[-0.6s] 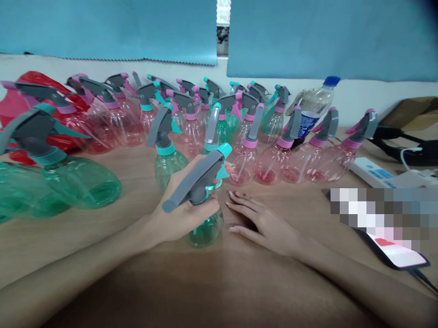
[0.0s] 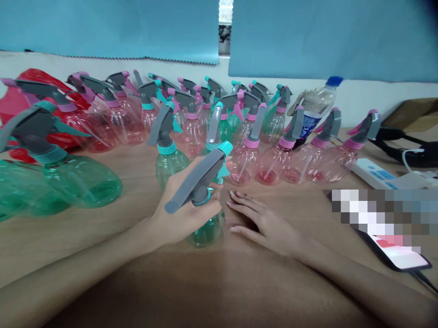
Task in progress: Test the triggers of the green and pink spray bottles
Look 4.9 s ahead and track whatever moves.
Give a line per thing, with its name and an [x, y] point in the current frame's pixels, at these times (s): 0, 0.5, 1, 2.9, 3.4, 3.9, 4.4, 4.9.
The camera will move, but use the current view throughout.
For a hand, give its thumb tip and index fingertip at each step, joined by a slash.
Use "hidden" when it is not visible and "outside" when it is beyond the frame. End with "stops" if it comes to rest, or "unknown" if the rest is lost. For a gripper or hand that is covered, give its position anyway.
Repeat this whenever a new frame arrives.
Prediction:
left hand: [218, 193]/[226, 163] [216, 195]/[224, 164] [215, 194]/[222, 174] unknown

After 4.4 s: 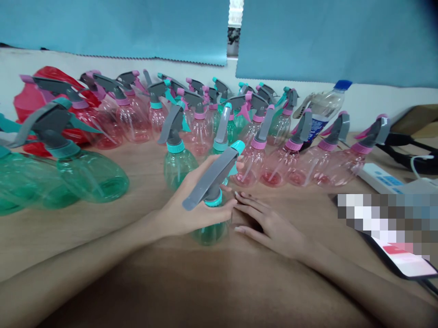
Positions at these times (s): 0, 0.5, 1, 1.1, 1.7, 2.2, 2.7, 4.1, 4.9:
left hand: [233, 199]/[241, 163] [234, 197]/[237, 165] [232, 197]/[238, 165] [232, 197]/[239, 165] [229, 194]/[235, 176] [230, 196]/[236, 179] [229, 197]/[239, 166] [231, 199]/[240, 171] [228, 195]/[232, 181]

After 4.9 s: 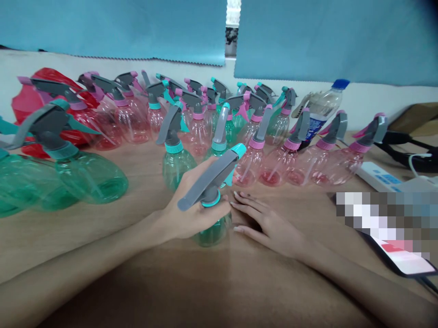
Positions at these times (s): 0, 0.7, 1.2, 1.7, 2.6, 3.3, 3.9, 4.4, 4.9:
green spray bottle with grey and teal trigger head: [211, 205] [212, 204] [212, 211] [130, 244] [134, 171] [131, 162] stops
green spray bottle with grey and teal trigger head: [177, 156] [177, 156] [177, 156] [177, 156] [177, 156] [176, 164] [180, 182] [192, 224] [203, 206]
left hand: [227, 195]/[230, 181] [228, 192]/[235, 169] [237, 200]/[231, 170] [144, 249]/[128, 186] [64, 261]/[77, 241] [138, 229]/[147, 217] [149, 205]/[141, 180] [209, 203]/[210, 180] [215, 191]/[219, 179]
right hand: [238, 232]/[231, 202] [238, 231]/[231, 202] [229, 252]/[225, 207] [132, 272]/[145, 224] [129, 182]/[137, 157] [160, 179]/[183, 151] [164, 200]/[188, 170] [156, 278]/[200, 208] [241, 248]/[237, 210]

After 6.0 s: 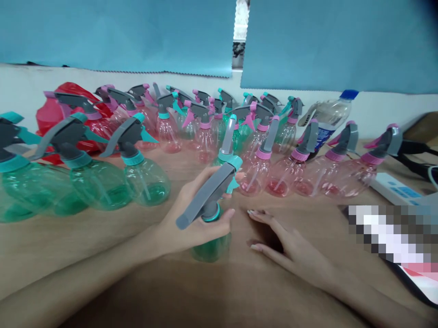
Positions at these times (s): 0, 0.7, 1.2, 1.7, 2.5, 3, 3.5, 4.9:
left hand: [232, 211]/[234, 175] [230, 210]/[234, 176] [227, 210]/[234, 176] [227, 208]/[235, 176] [224, 208]/[232, 184] [224, 208]/[235, 185] [226, 208]/[239, 171] [228, 207]/[240, 171]
right hand: [258, 248]/[252, 215] [280, 237]/[283, 244] [270, 230]/[284, 245] [270, 230]/[282, 243] [265, 234]/[255, 220] [265, 234]/[253, 219] [262, 234]/[256, 211] unknown

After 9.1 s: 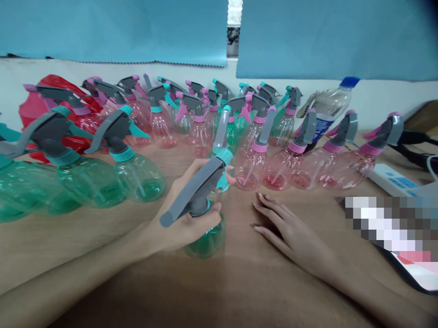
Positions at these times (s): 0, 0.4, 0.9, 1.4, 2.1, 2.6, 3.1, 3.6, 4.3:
green spray bottle with grey and teal trigger head: [202, 214] [204, 212] [204, 212] [204, 213] [205, 212] [202, 215] [204, 215] [208, 219] [183, 222]
left hand: [215, 207]/[230, 171] [220, 206]/[233, 165] [219, 206]/[234, 170] [220, 204]/[233, 167] [220, 204]/[231, 171] [216, 205]/[225, 187] [219, 204]/[231, 172] [233, 203]/[226, 169] [206, 214]/[185, 155]
right hand: [259, 230]/[254, 206] [259, 229]/[254, 206] [258, 229]/[255, 206] [259, 229]/[255, 206] [259, 229]/[253, 205] [259, 230]/[253, 205] [259, 230]/[254, 206] [260, 235]/[250, 216] [178, 253]/[198, 209]

